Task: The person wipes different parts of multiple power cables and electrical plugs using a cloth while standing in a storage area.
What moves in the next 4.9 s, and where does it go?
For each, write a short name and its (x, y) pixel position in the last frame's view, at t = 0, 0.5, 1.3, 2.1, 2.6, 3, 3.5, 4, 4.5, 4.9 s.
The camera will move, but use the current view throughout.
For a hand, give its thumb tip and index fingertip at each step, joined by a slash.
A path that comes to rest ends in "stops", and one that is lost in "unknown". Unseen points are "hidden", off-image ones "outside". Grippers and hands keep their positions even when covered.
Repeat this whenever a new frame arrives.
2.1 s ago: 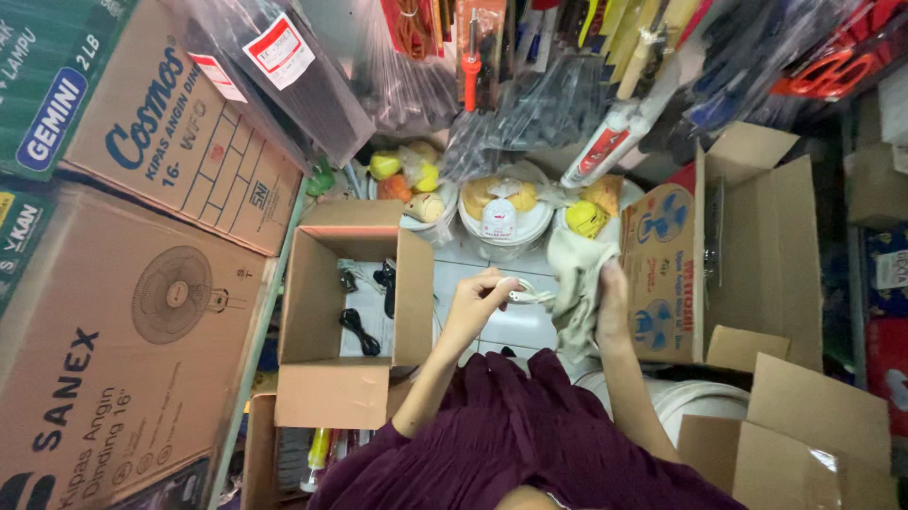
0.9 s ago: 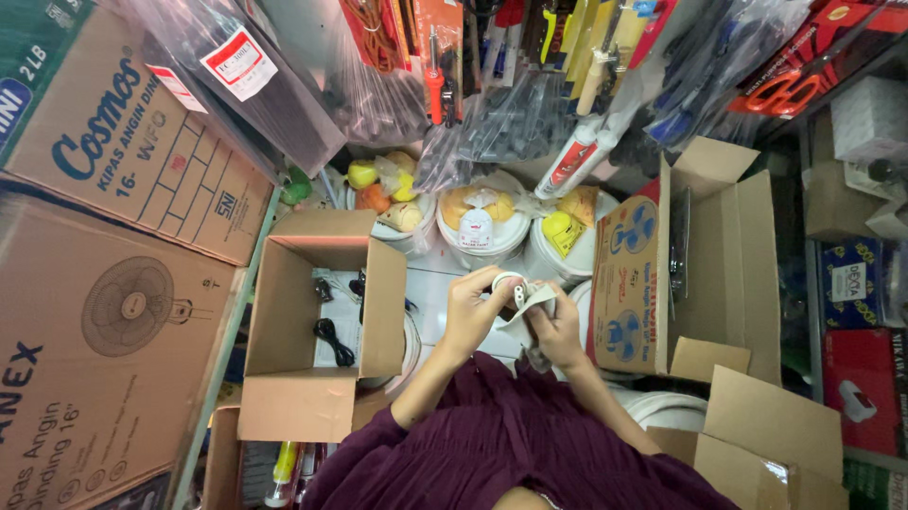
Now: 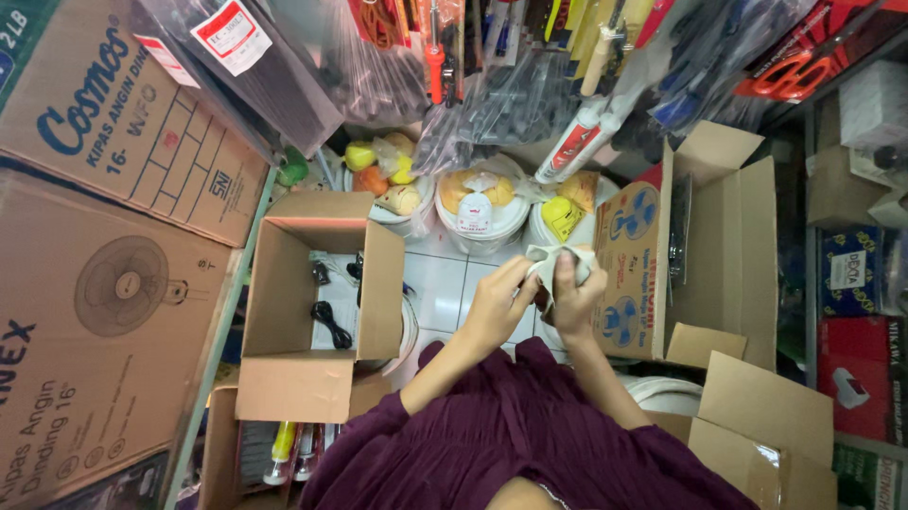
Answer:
pale green cloth: (558, 268) (532, 278) (549, 241) (535, 193) (598, 59) outside (594, 57) (608, 59) (626, 139) (558, 257)
white power cable: (536, 275) (505, 286) (522, 234) (560, 110) outside outside hidden hidden hidden hidden
left hand: (540, 279)/(538, 274) (515, 276)/(518, 267) (524, 243)/(515, 224) (547, 123)/(548, 93) outside outside outside outside (456, 137)/(477, 133) (437, 237)/(453, 232)
right hand: (565, 256)/(561, 259) (536, 263)/(540, 248) (547, 222)/(551, 217) (525, 172)/(534, 151) (617, 10)/outside outside outside outside (651, 150)/(696, 141) (570, 251)/(584, 239)

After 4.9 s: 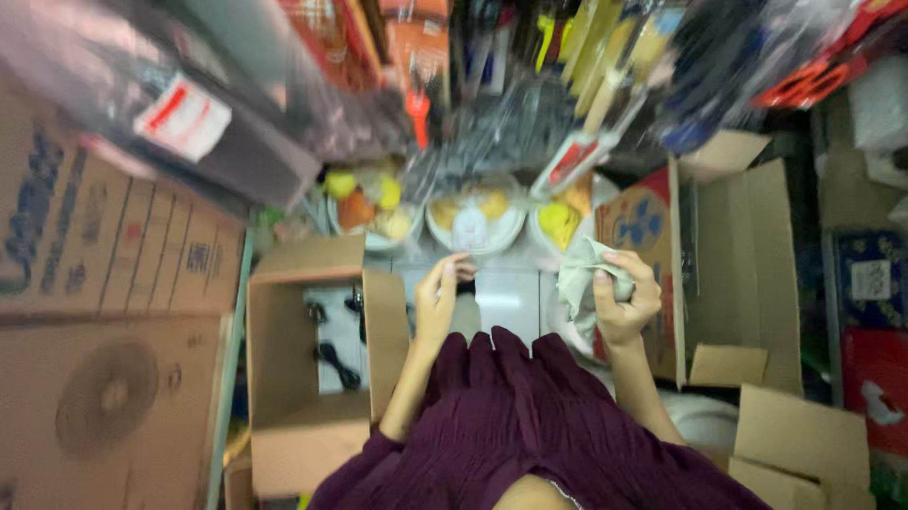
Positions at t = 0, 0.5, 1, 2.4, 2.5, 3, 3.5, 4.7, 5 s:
pale green cloth: (586, 278) (564, 322) (505, 311) (481, 287) (481, 285) (453, 255) (512, 300) (522, 339) (524, 343)
black power cable: (356, 306) (356, 306) (356, 306) (353, 250) (344, 239) (337, 198) (442, 318) (439, 391) (435, 359)
left hand: (451, 266)/(466, 258) (481, 334)/(494, 326) (389, 307)/(390, 309) (374, 283)/(378, 288) (361, 273)/(366, 277) (379, 259)/(387, 256) (482, 333)/(476, 305) (459, 350)/(465, 345) (444, 319)/(449, 304)
right hand: (599, 269)/(613, 255) (576, 312)/(584, 298) (507, 294)/(512, 281) (482, 273)/(485, 263) (483, 272)/(486, 262) (494, 226)/(473, 215) (524, 272)/(521, 269) (506, 333)/(508, 312) (522, 306)/(532, 291)

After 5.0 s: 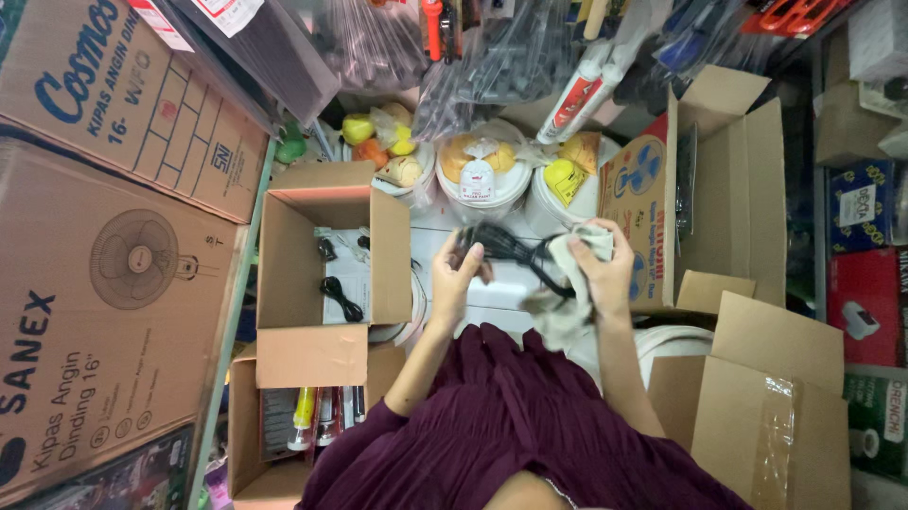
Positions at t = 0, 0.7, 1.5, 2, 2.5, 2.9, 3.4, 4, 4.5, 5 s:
pale green cloth: (570, 283) (601, 248) (574, 236) (510, 200) (521, 61) (463, 19) outside outside outside outside
black power cable: (514, 255) (544, 256) (542, 283) (502, 191) (481, 68) outside outside outside outside outside
left hand: (486, 248)/(491, 234) (517, 275)/(520, 283) (537, 286)/(536, 271) (493, 195)/(491, 174) (460, 49)/(458, 44) outside outside outside outside outside
right hand: (572, 242)/(584, 227) (634, 248)/(629, 210) (584, 214)/(588, 209) (508, 181)/(525, 155) (549, 28)/(543, 18) (447, 24)/outside outside outside outside outside

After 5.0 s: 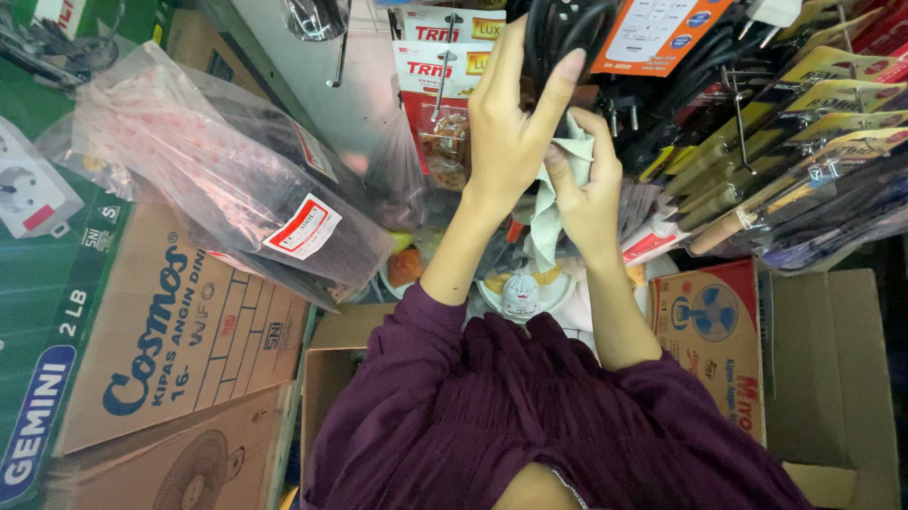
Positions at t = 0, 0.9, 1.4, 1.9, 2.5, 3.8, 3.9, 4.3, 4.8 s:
pale green cloth: (556, 191) (557, 207) (587, 217) (544, 252) (610, 179) (628, 283) (639, 290) (657, 339) (689, 416)
black power cable: (565, 42) (573, 69) (513, 157) (459, 211) (539, 171) (524, 46) (514, 61) hidden hidden
left hand: (573, 60)/(547, 23) (576, 41)/(553, 8) (473, 132)/(471, 88) (373, 298)/(389, 207) (537, 228)/(532, 199) (533, 59)/(511, 35) (528, 89)/(498, 50) (503, 275)/(507, 258) (569, 395)/(570, 381)
right hand: (546, 148)/(564, 118) (547, 174)/(570, 141) (626, 194)/(627, 147) (556, 196)/(560, 173) (580, 148)/(609, 105) (627, 260)/(639, 233) (638, 269)/(647, 244) (656, 314)/(658, 293) (685, 387)/(682, 369)

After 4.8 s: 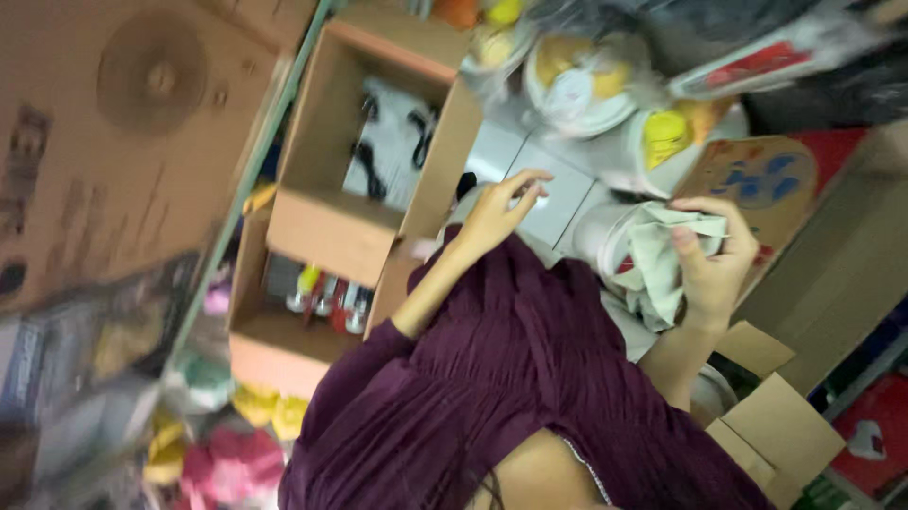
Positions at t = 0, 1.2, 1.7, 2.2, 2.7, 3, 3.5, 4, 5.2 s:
pale green cloth: (655, 259) (526, 210) (526, 193) (538, 157) (570, 251) (670, 312) (640, 276) (553, 169) outside
black power cable: (421, 137) (426, 137) (403, 109) (486, 163) (534, 257) (547, 276) (564, 287) (555, 124) outside
left hand: (537, 193)/(546, 181) (425, 163)/(429, 168) (415, 135)/(412, 142) (443, 213)/(462, 204) (516, 260)/(506, 275) (528, 274)/(515, 286) (547, 290)/(544, 284) (538, 152)/(533, 147) outside
right hand: (676, 227)/(684, 211) (528, 190)/(531, 182) (533, 169)/(539, 155) (545, 142)/(583, 109) (591, 228)/(590, 218) (721, 317)/(725, 281) (693, 249)/(656, 242) (543, 166)/(587, 134) outside

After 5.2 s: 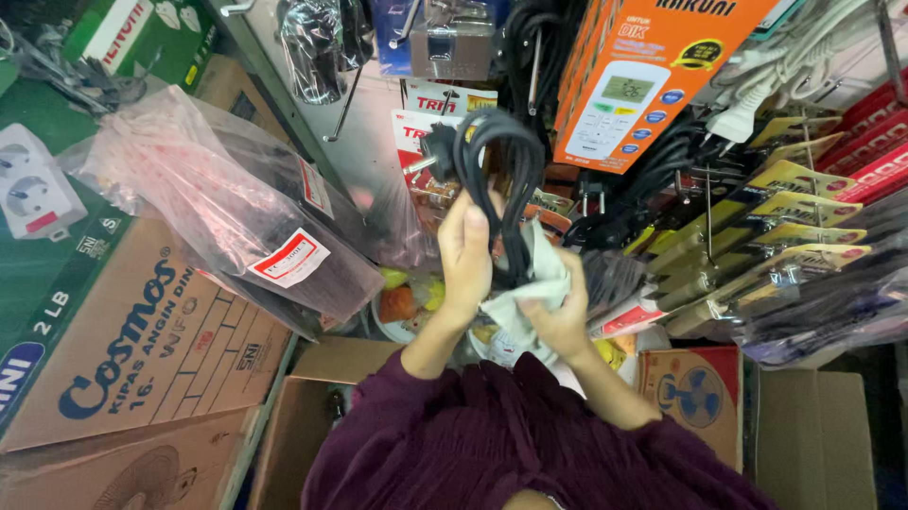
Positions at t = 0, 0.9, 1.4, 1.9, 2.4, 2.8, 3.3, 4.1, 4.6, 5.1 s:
pale green cloth: (525, 295) (531, 277) (571, 300) (590, 335) (610, 408) (608, 472) (552, 453) (509, 430) (506, 426) (502, 389)
black power cable: (497, 184) (533, 120) (529, 112) (538, 109) hidden hidden hidden hidden hidden hidden
black power cable: (363, 476) (363, 476) (363, 476) (363, 476) (363, 476) (363, 476) (363, 476) (382, 449) (396, 397) (447, 374)
left hand: (473, 212)/(501, 216) (516, 126)/(517, 146) (510, 110)/(518, 122) (531, 139)/(501, 104) (510, 400)/(514, 386) (510, 466)/(511, 452) (399, 429)/(391, 430) (397, 455)/(390, 465) (398, 404)/(394, 409) (425, 407)/(433, 413)
right hand: (520, 293)/(543, 250) (532, 254)/(553, 218) (576, 305)/(597, 281) (597, 340)/(611, 321) (619, 410)/(628, 392) (620, 466)/(628, 445) (556, 448)/(562, 432) (509, 423)/(515, 415) (507, 418)/(512, 409) (534, 389)/(519, 368)

